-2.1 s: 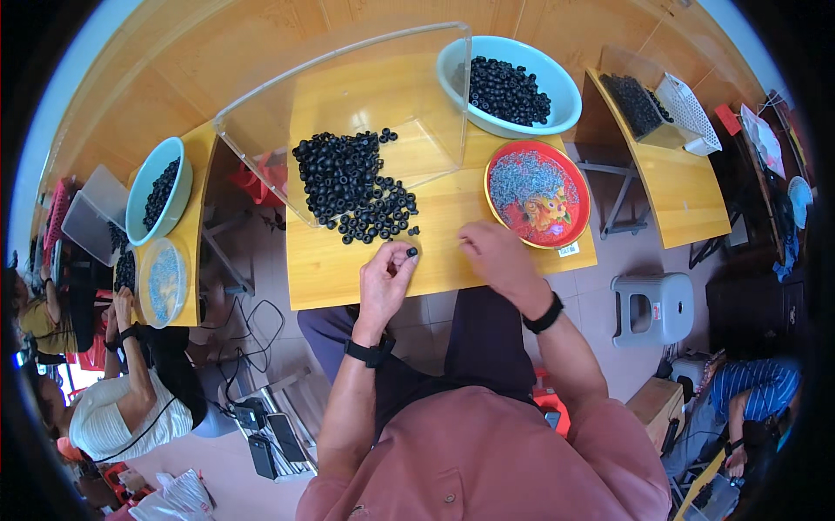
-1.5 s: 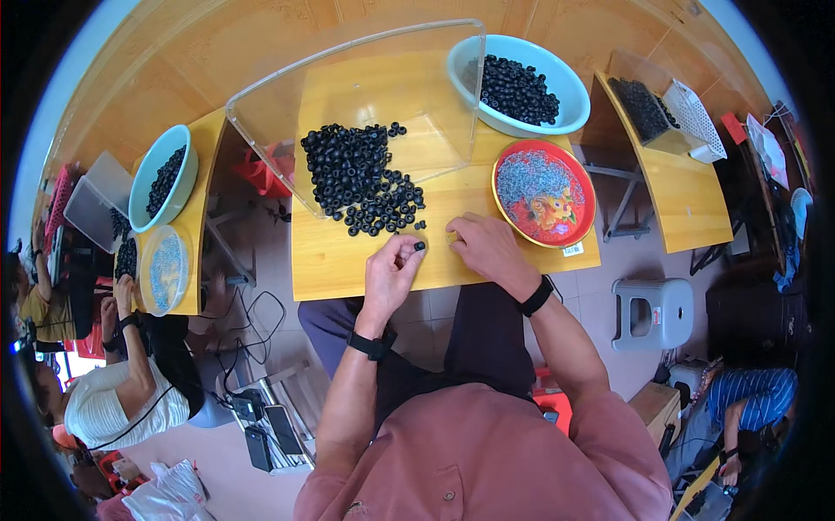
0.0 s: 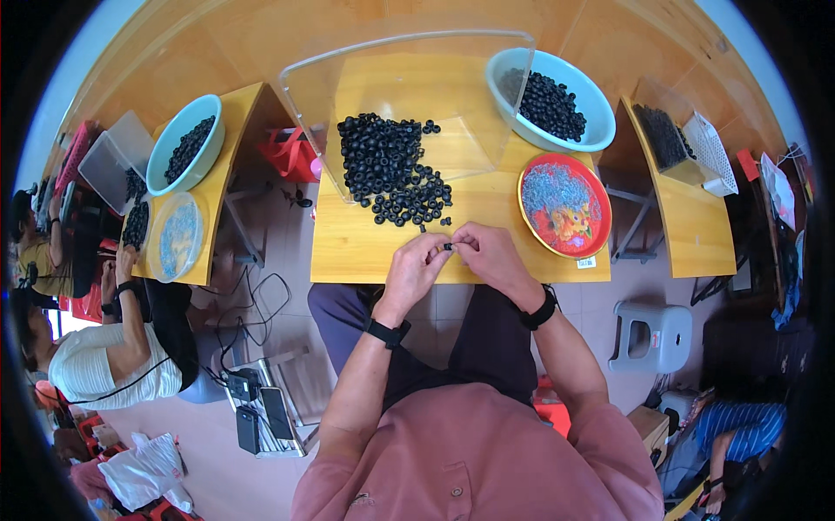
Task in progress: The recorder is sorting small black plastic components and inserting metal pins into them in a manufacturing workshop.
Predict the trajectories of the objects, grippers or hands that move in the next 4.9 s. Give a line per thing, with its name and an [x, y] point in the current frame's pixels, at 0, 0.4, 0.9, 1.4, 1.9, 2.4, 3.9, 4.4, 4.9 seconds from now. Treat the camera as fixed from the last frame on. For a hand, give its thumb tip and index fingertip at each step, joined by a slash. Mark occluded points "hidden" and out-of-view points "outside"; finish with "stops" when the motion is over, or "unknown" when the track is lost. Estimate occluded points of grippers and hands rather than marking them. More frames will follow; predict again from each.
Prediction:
black plastic shell: [447, 246] [446, 244] [441, 238] [443, 239] [445, 242] [446, 241] [440, 237] [451, 255] [447, 267]
small black plastic insert: [447, 221] [447, 221] [450, 218] [451, 238] [454, 238] hidden hidden hidden hidden
left hand: [448, 252]/[445, 241] [448, 251]/[444, 240] [445, 243]/[440, 237] [444, 244]/[441, 237] [446, 246]/[443, 238] [446, 245]/[443, 235] [442, 241]/[438, 235] [462, 264]/[451, 249] [465, 274]/[447, 264]
right hand: [458, 244]/[457, 241] [454, 244]/[455, 238] [456, 223]/[456, 216] [454, 242]/[456, 234] [459, 239]/[456, 233] [459, 239]/[456, 234] [450, 239]/[449, 229] [454, 253]/[460, 250] [451, 266]/[457, 263]

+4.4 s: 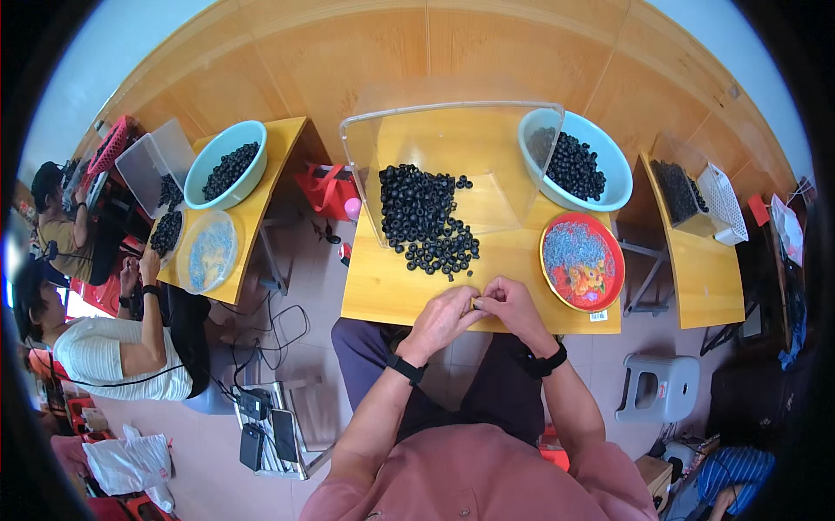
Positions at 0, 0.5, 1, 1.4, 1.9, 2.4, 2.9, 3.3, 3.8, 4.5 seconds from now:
black plastic shell: hidden hidden hidden hidden hidden hidden [468, 264] [466, 287] [467, 295] [467, 299]
left hand: [484, 312]/[475, 298] [486, 322]/[471, 311] [485, 322]/[470, 312] [486, 318]/[473, 309] [487, 320]/[477, 304] [480, 309]/[467, 313] [476, 304]/[470, 301] [464, 295]/[462, 281] [466, 303]/[466, 290] [469, 305]/[464, 297]
right hand: [477, 302]/[483, 299] [473, 314]/[479, 311] [472, 312]/[476, 311] [479, 307]/[484, 308] [528, 287]/[522, 280] [486, 256]/[485, 249] [469, 270]/[471, 259] [470, 293]/[468, 283] [469, 293]/[471, 286] [578, 283]/[571, 275]

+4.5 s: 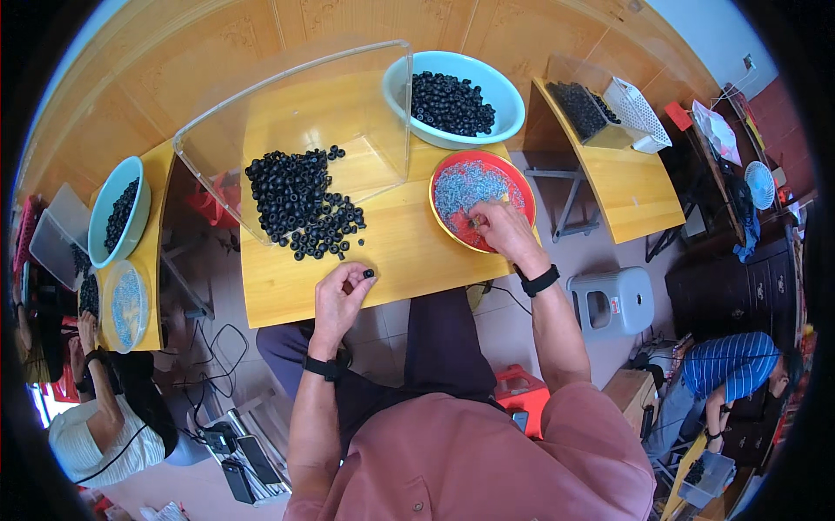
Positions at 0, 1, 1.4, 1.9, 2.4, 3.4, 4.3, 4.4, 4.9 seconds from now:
right hand: [485, 224]/[475, 217] [479, 213]/[471, 210] [471, 218]/[461, 215] [476, 223]/[470, 215] [477, 223]/[473, 216] [429, 239]/[429, 234] [373, 254]/[377, 246] [372, 240]/[376, 233] [377, 260]/[373, 253]

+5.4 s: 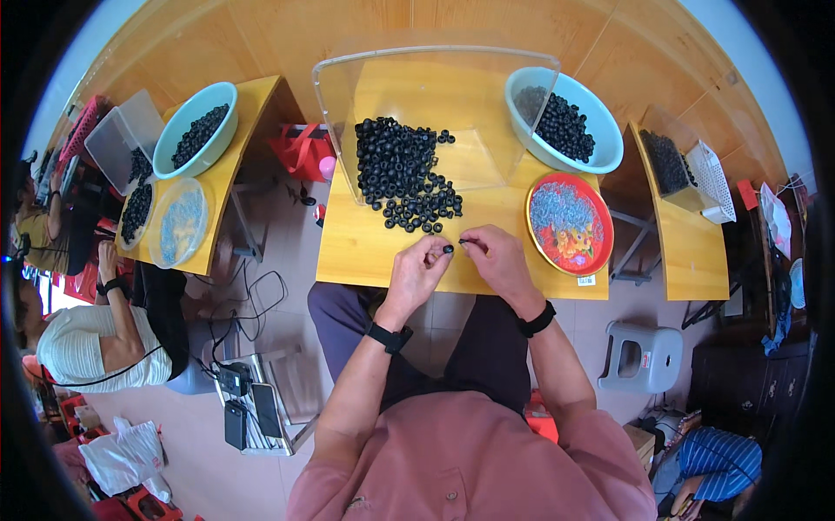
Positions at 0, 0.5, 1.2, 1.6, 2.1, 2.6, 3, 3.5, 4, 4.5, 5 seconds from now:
black plastic shell: [447, 249] [450, 250] [450, 249] [447, 245] [454, 252] [457, 266] hidden hidden hidden hidden hidden
left hand: [449, 254]/[446, 247] [450, 256]/[445, 246] [452, 255]/[446, 249] [449, 249]/[445, 248] [457, 260]/[448, 246] [467, 273]/[457, 258] [466, 275]/[454, 268] [466, 273]/[455, 267] [461, 269]/[459, 264] [463, 273]/[459, 266] [428, 235]/[433, 230]
right hand: [469, 245]/[468, 235] [460, 252]/[456, 246] [460, 245]/[456, 242] [457, 248]/[451, 241] [460, 245]/[462, 239] [460, 263]/[463, 263] [458, 266]/[463, 267] [519, 223]/[516, 220] [425, 310]/[410, 301] [405, 324]/[396, 313] [450, 232]/[452, 224]

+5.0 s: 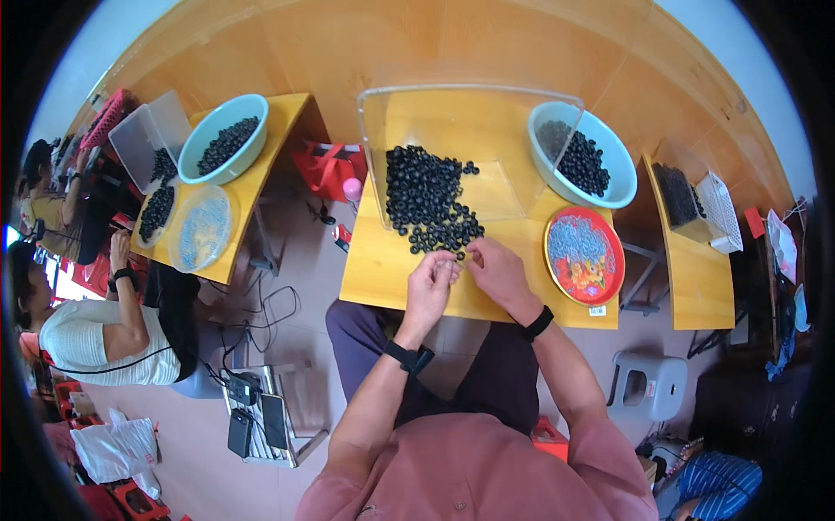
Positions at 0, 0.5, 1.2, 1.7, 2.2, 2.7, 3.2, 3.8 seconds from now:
black plastic shell: [461, 255] [470, 264] [466, 275] stops
left hand: [449, 260]/[454, 257] [460, 270]/[462, 260] [466, 281]/[464, 271] stops
right hand: [471, 259]/[472, 252] [474, 268]/[479, 262] [472, 273]/[468, 271] [573, 281]/[571, 277] [597, 268]/[596, 265] [587, 280]/[584, 276] [574, 283]/[572, 280] [512, 280]/[512, 271]

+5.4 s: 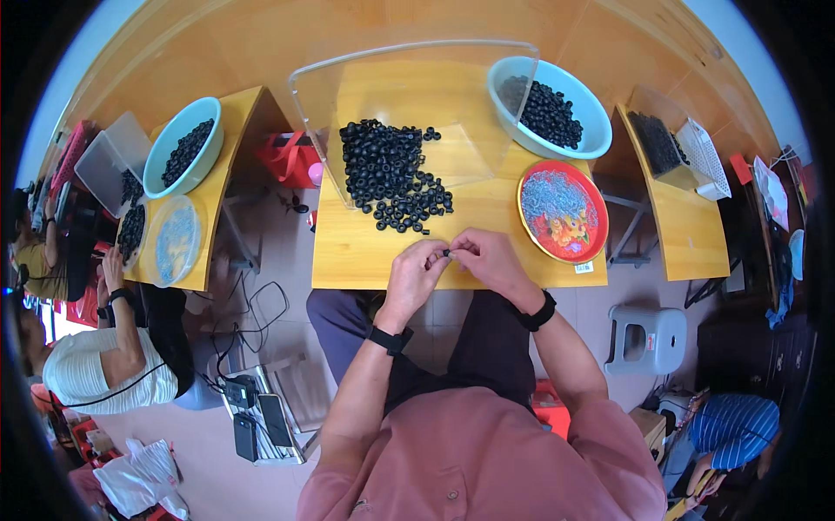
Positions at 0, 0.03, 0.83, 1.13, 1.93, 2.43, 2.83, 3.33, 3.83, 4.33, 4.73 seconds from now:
black plastic shell: [446, 253] [447, 253] [445, 254] [456, 269] [445, 251] [448, 251] [446, 250] [449, 249] [450, 263] stops
small black plastic insert: [425, 232] [425, 232] [425, 232] [425, 233] [455, 249] [454, 249] hidden hidden hidden hidden hidden
left hand: [445, 260]/[442, 247] [445, 261]/[443, 248] [448, 261]/[443, 254] [454, 277]/[451, 266] [446, 258]/[442, 248] [450, 258]/[444, 252] [449, 254]/[445, 252] [452, 257]/[444, 248] [459, 272]/[449, 256] [465, 275]/[449, 266] [457, 273]/[448, 266]
right hand: [453, 252]/[453, 249] [453, 252]/[453, 250] [453, 230]/[453, 227] [433, 232]/[433, 227] [460, 252]/[460, 245] [459, 250]/[455, 247] [456, 248]/[452, 246] [459, 248]/[459, 240] [453, 256]/[457, 256] stops

